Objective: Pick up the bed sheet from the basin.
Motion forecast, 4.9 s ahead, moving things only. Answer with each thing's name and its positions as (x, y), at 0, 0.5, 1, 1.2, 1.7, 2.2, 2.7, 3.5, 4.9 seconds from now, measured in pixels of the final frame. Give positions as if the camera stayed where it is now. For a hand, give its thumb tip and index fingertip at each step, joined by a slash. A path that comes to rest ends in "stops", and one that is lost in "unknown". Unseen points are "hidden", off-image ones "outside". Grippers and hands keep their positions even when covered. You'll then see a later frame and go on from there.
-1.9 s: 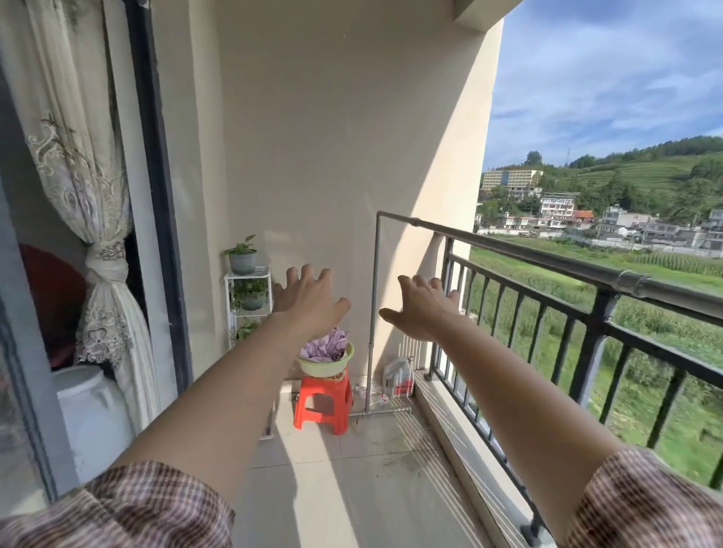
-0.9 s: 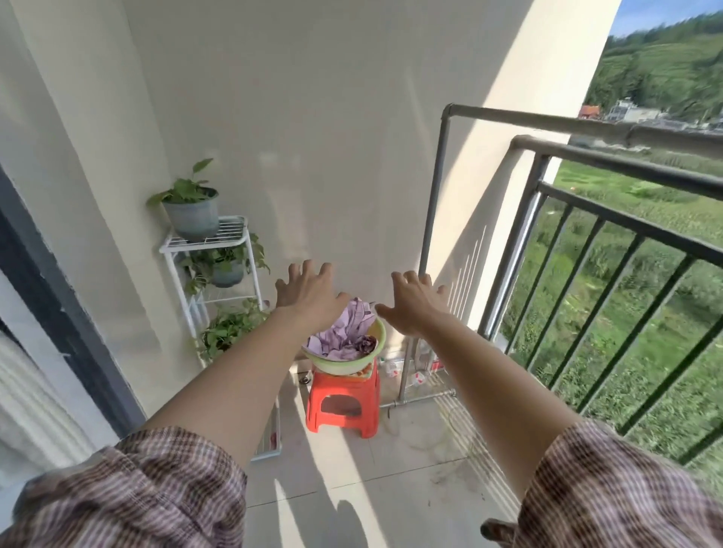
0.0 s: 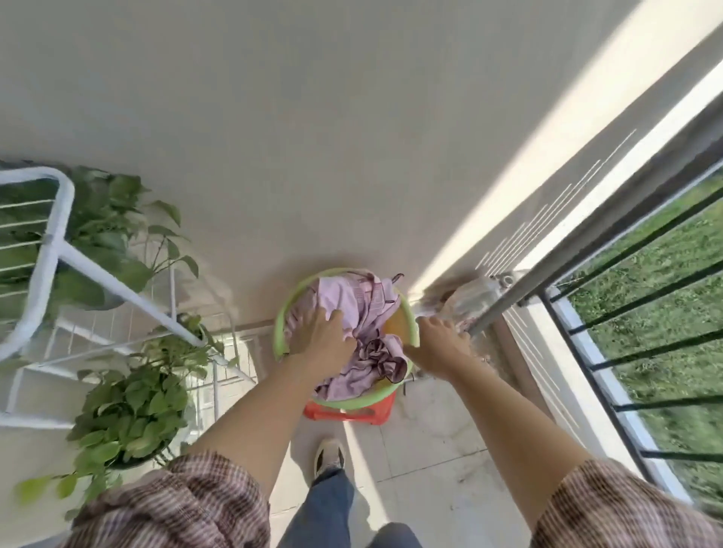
pink patterned bed sheet: (352, 328) (352, 328) (344, 323) (351, 313) (359, 258) (388, 240) (346, 212) (395, 175) (421, 163)
left hand: (349, 332)/(338, 315) (356, 359)/(348, 348) (353, 356)/(354, 365) (353, 335)/(349, 348) (283, 172)/(297, 190) (380, 305)/(382, 255) (296, 18)/(326, 4) (310, 218)/(316, 226) outside
right hand: (400, 342)/(418, 315) (392, 361)/(400, 337) (407, 340)/(404, 344) (417, 319)/(413, 327) (465, 153)/(449, 149) (491, 15)/(457, 22) (449, 42)/(441, 16) outside (505, 40)/(499, 8)

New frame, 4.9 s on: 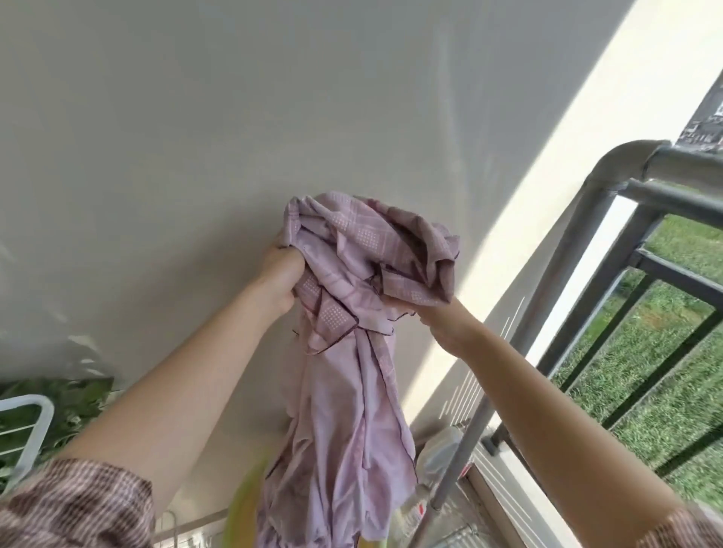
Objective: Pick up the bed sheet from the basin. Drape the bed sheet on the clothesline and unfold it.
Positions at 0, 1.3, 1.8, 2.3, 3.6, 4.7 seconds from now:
pink patterned bed sheet: (352, 362) (475, 222) outside hidden hidden hidden
left hand: (303, 248)/(316, 241) (261, 196)/(288, 191) unknown
right hand: (388, 299)/(381, 281) outside/(680, 14) unknown

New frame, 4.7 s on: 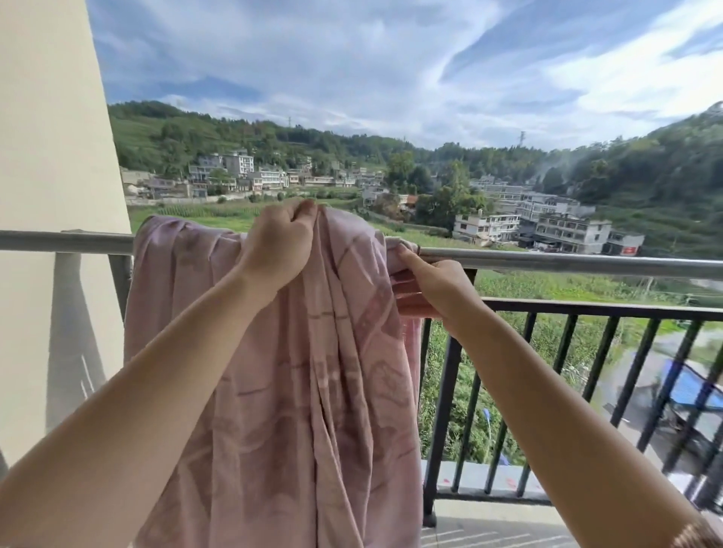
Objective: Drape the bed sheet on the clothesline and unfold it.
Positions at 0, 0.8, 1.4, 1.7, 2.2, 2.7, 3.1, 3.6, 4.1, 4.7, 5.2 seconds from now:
pink patterned bed sheet: (294, 379) (366, 369) (382, 390) (359, 388) (335, 337) (343, 383) (350, 419) (386, 431) (372, 429) (332, 392) (345, 405)
left hand: (309, 198)/(309, 232) (276, 190)/(282, 207) (347, 235)/(321, 238) (358, 280)/(355, 285) (183, 145)/(185, 156) (225, 208)/(214, 223) (199, 238)/(188, 268) (352, 377)/(343, 412) (207, 318)/(219, 325) (180, 224)/(190, 234) (158, 245)/(113, 237)
right hand: (395, 251)/(389, 279) (475, 208)/(460, 237) (443, 258)/(447, 286) (409, 267)/(399, 275) (512, 190)/(503, 184) (440, 298)/(459, 291) (428, 287)/(411, 286) (477, 330)/(486, 332) (471, 269)/(478, 290) (433, 223)/(443, 230) (545, 259)/(549, 280)

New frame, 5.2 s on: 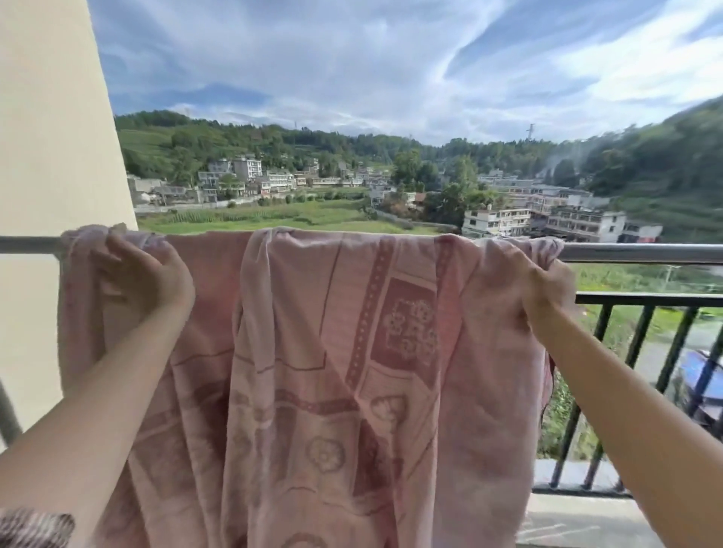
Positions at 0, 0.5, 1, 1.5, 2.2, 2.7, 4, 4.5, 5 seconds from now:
pink patterned bed sheet: (322, 384) (376, 387) (453, 381) (498, 371) (622, 378) (702, 421) outside outside outside
left hand: (153, 245)/(114, 239) (429, 252)/(412, 231) (692, 318)/(664, 288) (683, 327)/(659, 288) outside outside outside outside outside
right hand: (505, 247)/(510, 267) (673, 246)/(660, 245) outside/(712, 308) (665, 345)/(647, 337) outside outside outside outside outside

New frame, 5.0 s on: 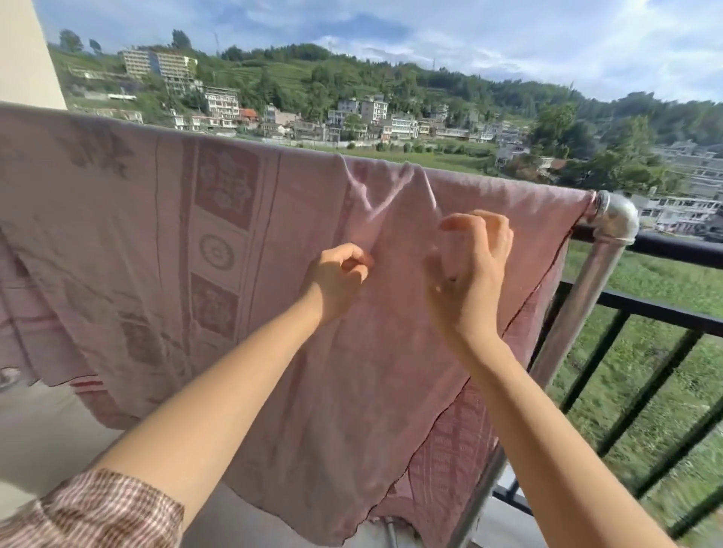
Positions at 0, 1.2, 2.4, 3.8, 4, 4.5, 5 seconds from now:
pink patterned bed sheet: (271, 299) (64, 203) outside outside outside outside outside
left hand: (360, 267)/(373, 264) outside outside outside outside outside outside
right hand: (439, 256)/(445, 227) outside outside outside outside outside outside

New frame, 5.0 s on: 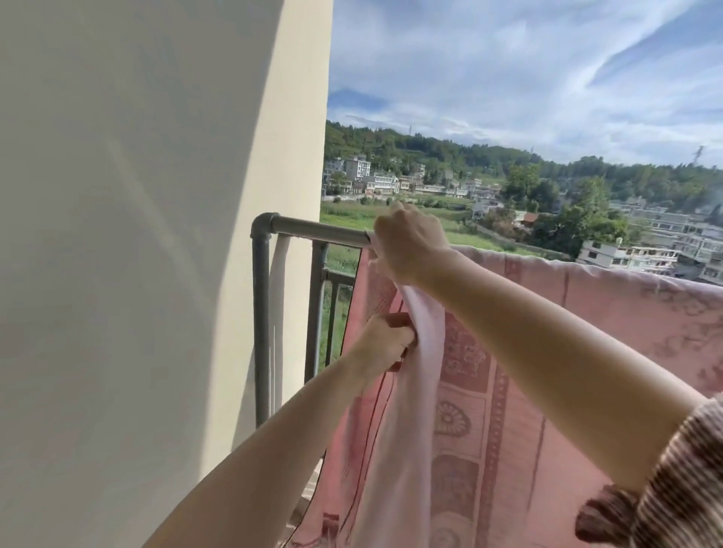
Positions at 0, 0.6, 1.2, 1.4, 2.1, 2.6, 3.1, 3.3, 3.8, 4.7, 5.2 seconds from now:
pink patterned bed sheet: (508, 401) (567, 436) (557, 419) (503, 395) (429, 360) (383, 339) (403, 366) (404, 370) (402, 379) (416, 391) (461, 394)
left hand: (413, 338)/(432, 338) (454, 347)/(443, 343) (387, 249)/(396, 256) (347, 239)/(355, 246) (330, 241)/(309, 240) (245, 209)/(251, 233) (238, 179)/(248, 201) (252, 205)/(256, 218) (225, 223)/(241, 232) (242, 220)/(246, 227) (273, 213)/(263, 190)
right hand: (374, 247)/(386, 244) (484, 242)/(493, 253) (468, 224)/(465, 235) (425, 212)/(427, 216) (312, 195)/(312, 201) (268, 188)/(274, 188) (298, 219)/(310, 225) (320, 202)/(329, 214) (318, 220)/(326, 228) (374, 229)/(374, 234) (426, 240)/(429, 249)

